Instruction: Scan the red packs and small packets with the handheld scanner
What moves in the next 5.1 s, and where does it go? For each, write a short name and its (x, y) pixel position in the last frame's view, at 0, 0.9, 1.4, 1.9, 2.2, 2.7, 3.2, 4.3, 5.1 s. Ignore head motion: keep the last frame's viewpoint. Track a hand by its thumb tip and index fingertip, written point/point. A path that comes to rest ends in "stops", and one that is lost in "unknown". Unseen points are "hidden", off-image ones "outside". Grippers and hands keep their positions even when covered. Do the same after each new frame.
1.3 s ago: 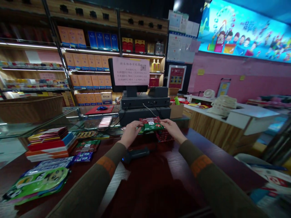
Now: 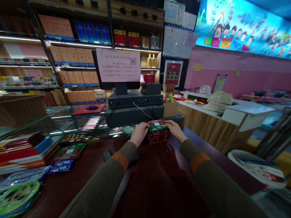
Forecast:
left hand: (148, 129)/(151, 128) (147, 129)/(151, 128) (139, 129)/(145, 126) (122, 132)/(128, 129) (108, 136)/(115, 133) (84, 147)/(91, 142) (66, 154)/(72, 149) (60, 156)/(64, 150) (71, 151)/(70, 147)
right hand: (165, 124)/(163, 123) (165, 124)/(163, 121) (165, 123)/(163, 119) (151, 125)/(147, 121) (139, 128)/(135, 125) (116, 138)/(111, 136) (96, 147)/(93, 145) (72, 159)/(70, 159) (81, 145)/(80, 145)

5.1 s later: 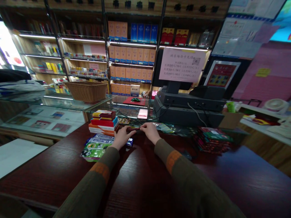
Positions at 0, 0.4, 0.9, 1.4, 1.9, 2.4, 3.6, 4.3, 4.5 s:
red and green snack pack: (133, 128) (143, 129) (158, 129) (167, 130) (164, 131) (162, 131) (160, 131) stops
black handheld barcode scanner: (185, 156) (185, 156) (185, 156) (185, 156) (185, 156) (185, 156) (171, 153) (179, 151) (179, 152)
left hand: (134, 131)/(131, 128) (135, 131)/(136, 129) (148, 128)/(145, 121) (157, 139)/(157, 123) (157, 139)/(154, 123) stops
right hand: (141, 129)/(140, 129) (152, 126)/(150, 127) (166, 122)/(166, 124) (171, 121)/(172, 123) (168, 121)/(169, 123) (169, 123)/(167, 122) (176, 160)/(170, 147) (184, 158)/(179, 147) (184, 159)/(178, 148)

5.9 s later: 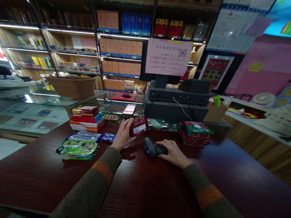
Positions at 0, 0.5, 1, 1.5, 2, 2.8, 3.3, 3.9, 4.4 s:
red and green snack pack: (139, 126) (140, 126) (141, 127) (142, 126) (142, 123) (163, 122) (190, 121) (201, 123) (199, 124)
left hand: (135, 134)/(133, 119) (136, 134)/(134, 119) (138, 135)/(136, 121) (138, 134)/(135, 119) (133, 128)/(132, 125) (149, 123)/(151, 123) (176, 120)/(179, 121) (188, 122)/(191, 123) (186, 124)/(190, 124)
right hand: (159, 155)/(156, 145) (162, 137)/(159, 134) (153, 124)/(151, 122) (151, 122)/(152, 123) (151, 121)/(152, 123) (174, 124)/(172, 122) (202, 122)/(199, 120) (211, 125)/(209, 122) (209, 125)/(207, 124)

